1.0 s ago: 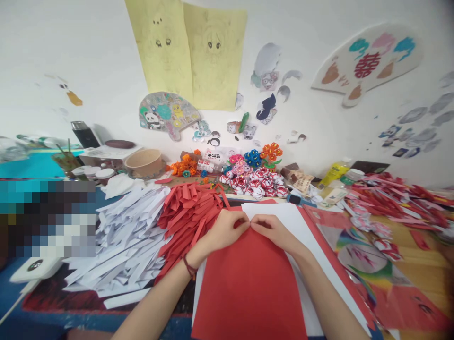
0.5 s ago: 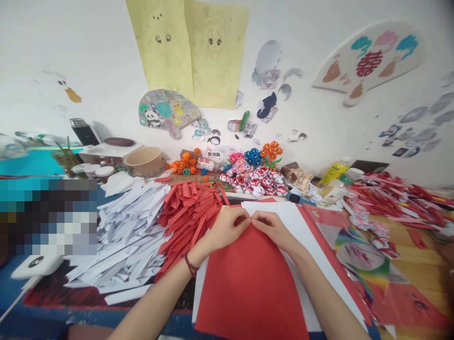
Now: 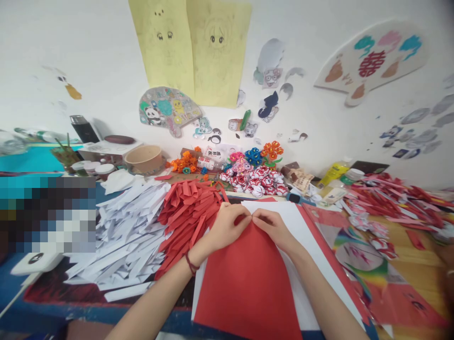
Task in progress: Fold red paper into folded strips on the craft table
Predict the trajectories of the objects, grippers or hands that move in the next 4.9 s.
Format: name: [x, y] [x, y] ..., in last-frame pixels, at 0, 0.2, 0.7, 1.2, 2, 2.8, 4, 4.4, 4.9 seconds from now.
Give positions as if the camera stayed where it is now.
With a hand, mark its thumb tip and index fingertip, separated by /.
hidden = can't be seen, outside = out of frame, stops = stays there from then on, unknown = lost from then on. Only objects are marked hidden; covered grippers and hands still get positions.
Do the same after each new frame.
red paper sheet: [248, 280] [248, 281] [252, 273] [258, 266] [257, 268] [257, 269] [256, 265] stops
left hand: [250, 218]/[251, 223] [250, 217]/[251, 222] [244, 213]/[245, 216] [234, 212]/[231, 213] [228, 220]/[227, 219] [228, 226]/[226, 211] [226, 248]/[229, 236] [227, 251]/[234, 244] [228, 253]/[236, 251]
right hand: [254, 219]/[254, 225] [254, 217]/[253, 224] [256, 214]/[253, 217] [298, 194]/[290, 193] [253, 210]/[254, 219] stops

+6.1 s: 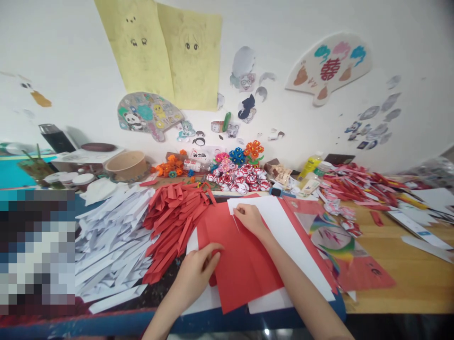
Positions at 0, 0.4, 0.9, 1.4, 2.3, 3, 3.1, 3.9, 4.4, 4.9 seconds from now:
red paper sheet: [241, 259] [239, 258] [240, 256] [238, 259] [229, 262] [230, 263] [228, 262] [227, 262] [222, 266] [213, 239]
left hand: [217, 253]/[223, 249] [219, 270]/[229, 273] [219, 273]/[228, 278] [219, 274]/[227, 280] [218, 278]/[225, 286] [227, 293]/[233, 294] [226, 291]/[231, 296] [225, 296]/[231, 301] [214, 306]/[224, 313] [202, 277]/[215, 276]
right hand: [237, 210]/[240, 217] [237, 210]/[239, 217] [237, 210]/[240, 217] [237, 211]/[239, 218] [238, 211]/[239, 218] [237, 210]/[239, 217] [237, 210]/[239, 217] [237, 210]/[239, 218] [236, 211]/[239, 218] [232, 209]/[220, 220]

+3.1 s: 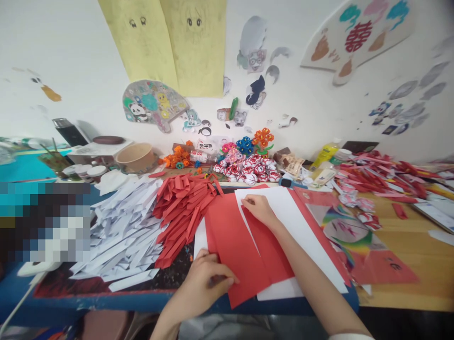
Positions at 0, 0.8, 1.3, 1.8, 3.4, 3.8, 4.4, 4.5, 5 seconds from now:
red paper sheet: [236, 251] [234, 251] [229, 256] [220, 229] [234, 185] [238, 186] [231, 195] stops
left hand: [234, 279]/[239, 284] [233, 284]/[239, 289] [222, 292]/[232, 300] [210, 265]/[223, 265] [218, 200]/[232, 185] [223, 200]/[229, 182] [222, 194]/[222, 187] [222, 194]/[222, 187] [227, 197]/[227, 192]
right hand: [245, 201]/[247, 208] [244, 201]/[247, 208] [244, 201]/[247, 209] [239, 200]/[227, 211] [249, 184]/[236, 183] [242, 192]/[240, 195] [241, 193]/[238, 187] [242, 193]/[238, 187] [241, 196]/[236, 190]

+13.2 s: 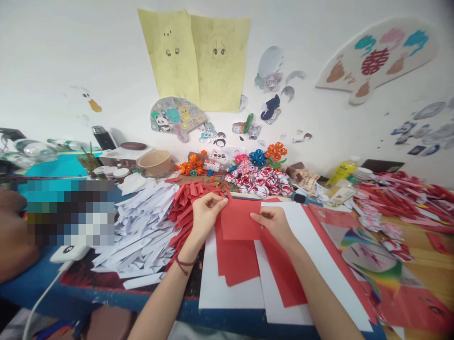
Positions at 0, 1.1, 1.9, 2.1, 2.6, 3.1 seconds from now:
red paper sheet: [241, 218] [252, 205] [251, 203] [245, 206] [252, 231] [252, 233]
left hand: [228, 201]/[225, 203] [236, 206]/[228, 218] [229, 203]/[230, 210] [225, 204]/[225, 212] [242, 212]/[241, 212] [244, 215]/[245, 218]
right hand: [251, 214]/[262, 225] [261, 206]/[270, 220] [261, 205]/[264, 216] [252, 211]/[253, 199] [255, 211]/[253, 211] [255, 209]/[251, 213]

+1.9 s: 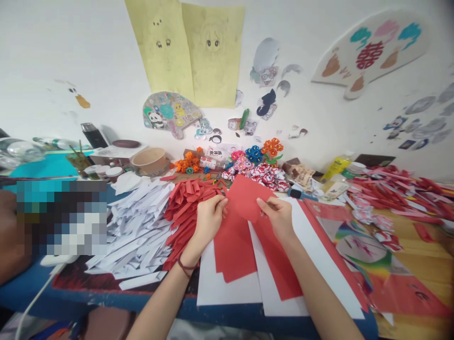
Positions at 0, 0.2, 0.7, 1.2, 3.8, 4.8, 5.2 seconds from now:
red paper sheet: [248, 199] [242, 202] [249, 227] [249, 230] [241, 216] [234, 208] [235, 211]
left hand: [225, 200]/[227, 207] [222, 202]/[221, 209] [239, 209]/[238, 209] [241, 212]/[242, 215] [235, 200]/[236, 204] [223, 190]/[221, 202] [224, 192]/[228, 192]
right hand: [258, 201]/[261, 212] [249, 208]/[250, 195] [252, 207]/[250, 207] [251, 206]/[248, 209] [241, 193]/[235, 185] [256, 207]/[257, 210] [250, 193]/[246, 197]

